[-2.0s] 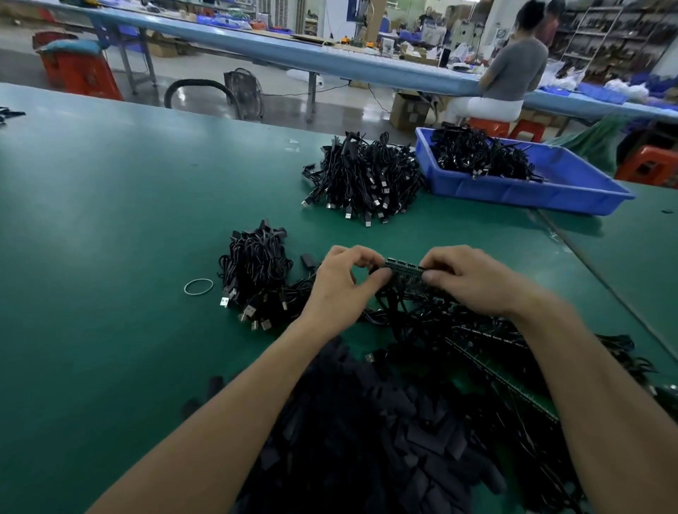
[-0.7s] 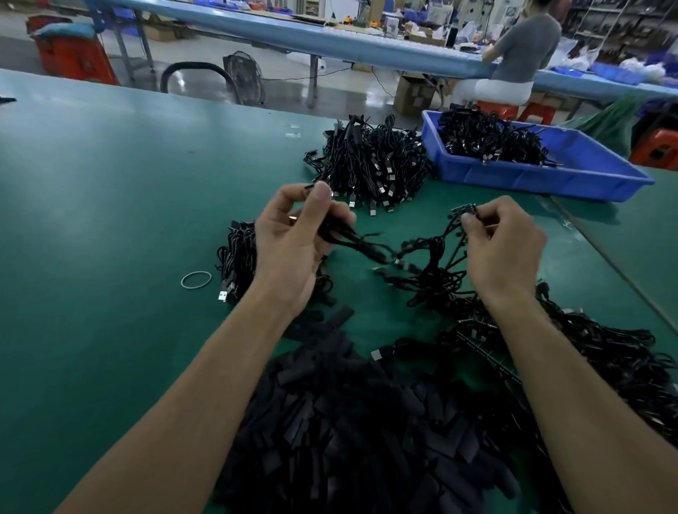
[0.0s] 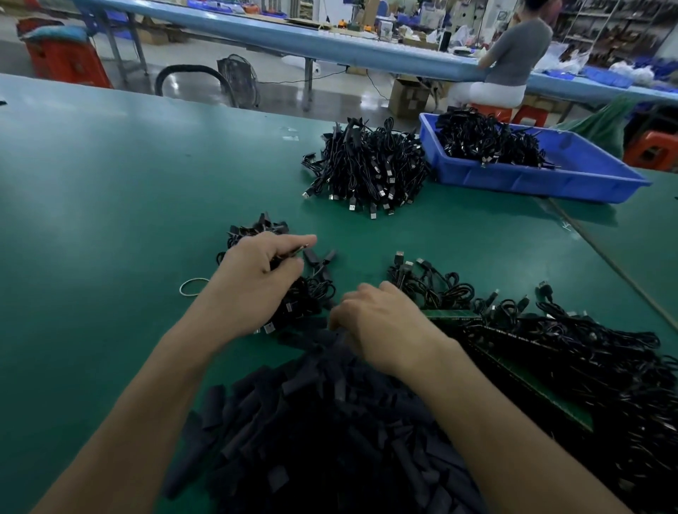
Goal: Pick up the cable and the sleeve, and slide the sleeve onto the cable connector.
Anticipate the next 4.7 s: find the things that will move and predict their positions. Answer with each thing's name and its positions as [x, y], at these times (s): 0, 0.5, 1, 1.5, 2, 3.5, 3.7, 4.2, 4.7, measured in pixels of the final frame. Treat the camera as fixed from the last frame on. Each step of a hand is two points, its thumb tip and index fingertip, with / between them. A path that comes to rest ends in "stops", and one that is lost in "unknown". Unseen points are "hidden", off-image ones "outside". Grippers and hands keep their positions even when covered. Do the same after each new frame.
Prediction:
coiled black USB cable: [284, 261] [285, 274] [291, 300] [295, 308] [296, 308] [322, 277] stops
black sleeve: hidden [343, 341] [384, 279] [367, 281] [360, 284] [370, 287] [374, 288] [371, 294] [383, 287]
left hand: [300, 257]/[318, 232] [315, 250]/[302, 238] [317, 267]/[318, 249] [327, 281]/[317, 255] [327, 281]/[319, 258] [337, 289]/[337, 266] [340, 292]/[336, 267] [338, 293]/[327, 270] [332, 300]/[323, 270]
right hand: [344, 327]/[329, 323] [336, 333]/[334, 330] [370, 277]/[371, 270] [357, 282]/[358, 268] [351, 290]/[355, 267] [358, 288]/[359, 267] [363, 289]/[360, 273] [356, 299]/[358, 280] [370, 285]/[369, 276]

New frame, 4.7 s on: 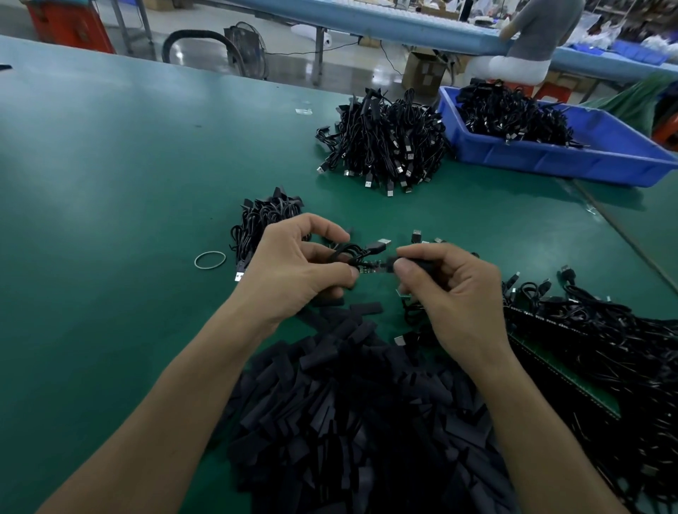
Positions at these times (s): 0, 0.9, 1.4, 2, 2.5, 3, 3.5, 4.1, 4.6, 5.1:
coiled black USB cable: [347, 253] [347, 250] [351, 251] [356, 250] [348, 276] [349, 261] [351, 284] [357, 289] [356, 295] [358, 301]
left hand: [356, 277]/[347, 245] [360, 272]/[342, 242] [362, 274]/[343, 244] [382, 260]/[378, 265] [367, 252]/[367, 246] [373, 275]/[368, 238] [349, 255]/[342, 246] [365, 265]/[341, 252] [371, 272]/[379, 253] [375, 275]/[366, 277]
right hand: [397, 263]/[397, 252] [408, 255]/[411, 249] [410, 261]/[410, 247] [389, 263]/[391, 257] [398, 258]/[397, 251] [400, 257]/[401, 253] [400, 257]/[401, 252] [401, 255]/[403, 251] [400, 260]/[400, 256] [396, 266]/[398, 259]

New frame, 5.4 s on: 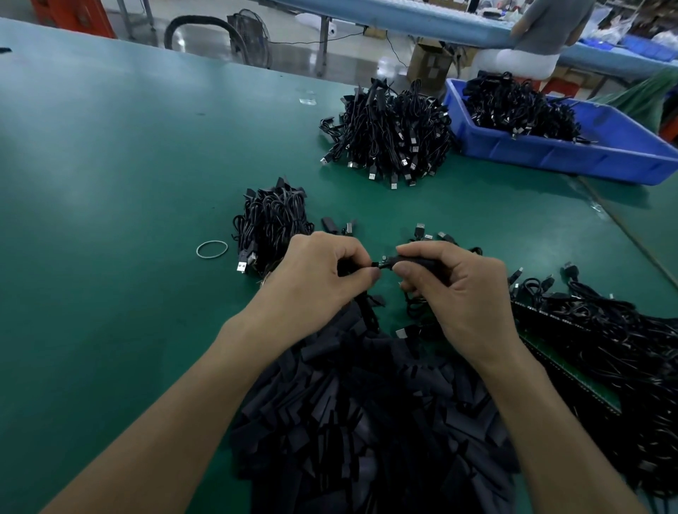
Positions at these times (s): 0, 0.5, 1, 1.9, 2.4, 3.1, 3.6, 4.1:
black sleeve: [415, 265] [415, 270] [412, 274] [416, 277] [418, 275] [419, 276] [421, 273] [419, 278]
left hand: [376, 268]/[369, 279] [377, 271]/[369, 285] [376, 273]/[366, 289] [381, 277]/[369, 296] [380, 276]/[373, 293] [383, 274]/[373, 295] [391, 271]/[376, 295] [389, 277]/[376, 296]
right hand: [399, 266]/[397, 247] [404, 273]/[401, 251] [398, 281]/[398, 251] [397, 288]/[399, 266] [401, 283]/[403, 261] stops

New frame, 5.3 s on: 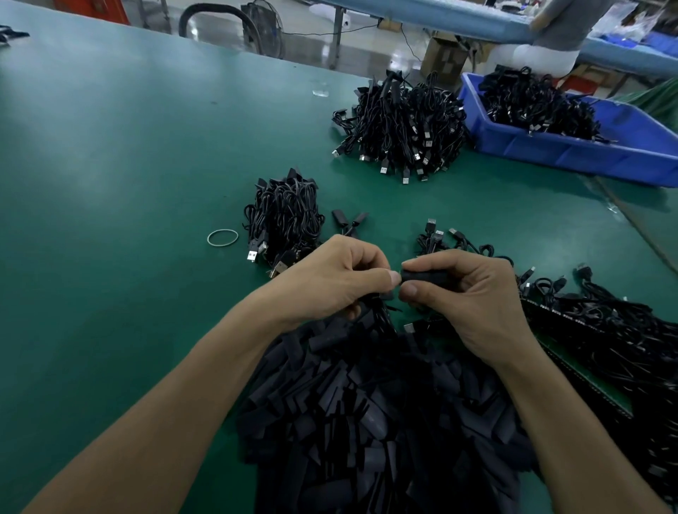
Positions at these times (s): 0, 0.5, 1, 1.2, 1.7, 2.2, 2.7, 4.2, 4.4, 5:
coiled black USB cable: [375, 303] [378, 306] [392, 289] [394, 287] [368, 257] [253, 212] hidden hidden [238, 231] [238, 231]
black sleeve: [425, 279] [421, 281] [420, 243] [419, 238] [407, 220] [240, 181] hidden hidden hidden [233, 259]
coiled black USB cable: hidden hidden hidden hidden hidden hidden hidden [322, 224] [323, 219] [333, 267]
circuit board strip with attached cables: [427, 301] [427, 301] [427, 301] [427, 301] [427, 301] [436, 272] [432, 258] [485, 227] [511, 282] [511, 282]
left hand: [400, 276]/[390, 294] [394, 281]/[386, 296] [400, 258]/[397, 272] [403, 256]/[399, 268] [393, 274]/[390, 231] [282, 210]/[235, 166] [275, 201]/[239, 167] [328, 154]/[361, 161] [317, 203]/[340, 173] [361, 243]/[362, 239]
right hand: [403, 289]/[406, 265] [400, 287]/[403, 263] [421, 251]/[441, 218] [415, 249]/[441, 212] [421, 232]/[437, 210] [438, 266]/[424, 257] [423, 261]/[431, 252] [480, 216]/[483, 204] [421, 234]/[402, 213] [381, 288]/[377, 284]

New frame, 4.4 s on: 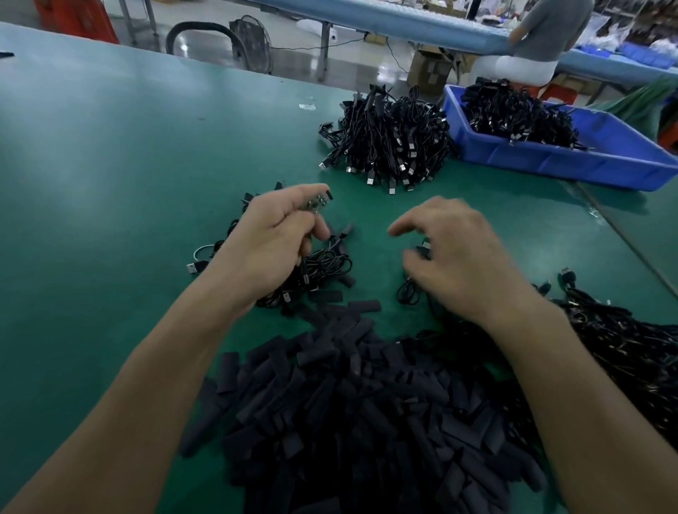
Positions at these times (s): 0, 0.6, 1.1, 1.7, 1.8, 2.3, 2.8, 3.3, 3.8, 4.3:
coiled black USB cable: [307, 233] [318, 281] [310, 279] [304, 295] [303, 297] [295, 306] [292, 307] [303, 305] [319, 285] [311, 303]
black sleeve: hidden hidden [392, 236] [398, 261] [397, 261] [395, 262] [395, 269] [395, 268] [400, 265] [402, 266]
left hand: [300, 218]/[323, 187] [346, 256]/[347, 253] [330, 237]/[338, 239] [339, 238]/[349, 249] [340, 239]/[350, 249] [342, 239]/[350, 250] [344, 246]/[353, 260] [361, 260]/[360, 259] stops
right hand: [404, 246]/[385, 226] [369, 300]/[364, 296] [386, 236]/[379, 220] [379, 256]/[382, 241] [380, 257]/[383, 242] [375, 262]/[384, 234] [378, 275]/[375, 252] [373, 268]/[374, 250] [382, 269]/[382, 244] [380, 267]/[380, 248]

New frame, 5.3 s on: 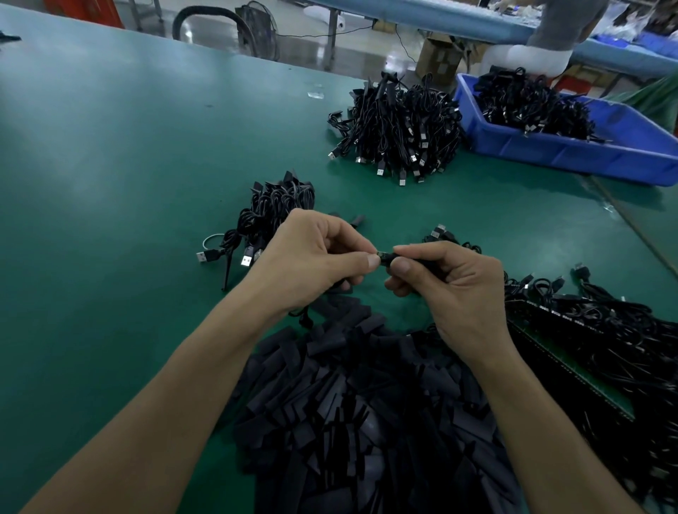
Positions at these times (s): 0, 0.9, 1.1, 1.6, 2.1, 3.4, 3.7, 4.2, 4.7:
coiled black USB cable: [318, 299] [319, 302] [318, 304] [316, 307] [313, 312] [315, 309] [319, 312] [347, 303] [359, 299]
black sleeve: [413, 263] [417, 259] [415, 260] [416, 261] [415, 267] [416, 263] [414, 270] [415, 247] [409, 241]
left hand: [375, 261]/[369, 261] [383, 255]/[374, 258] [381, 258]/[374, 262] [380, 258]/[374, 266] [381, 265]/[375, 270] [381, 263]/[373, 267] [380, 271]/[379, 275] [378, 266]/[370, 255] [382, 266]/[372, 258]
right hand: [396, 261]/[395, 248] [394, 260]/[397, 242] [396, 260]/[400, 246] [395, 260]/[397, 247] [396, 263]/[394, 255] [393, 262]/[392, 249] [390, 273]/[389, 257] [415, 249]/[436, 228] [395, 250]/[418, 222]

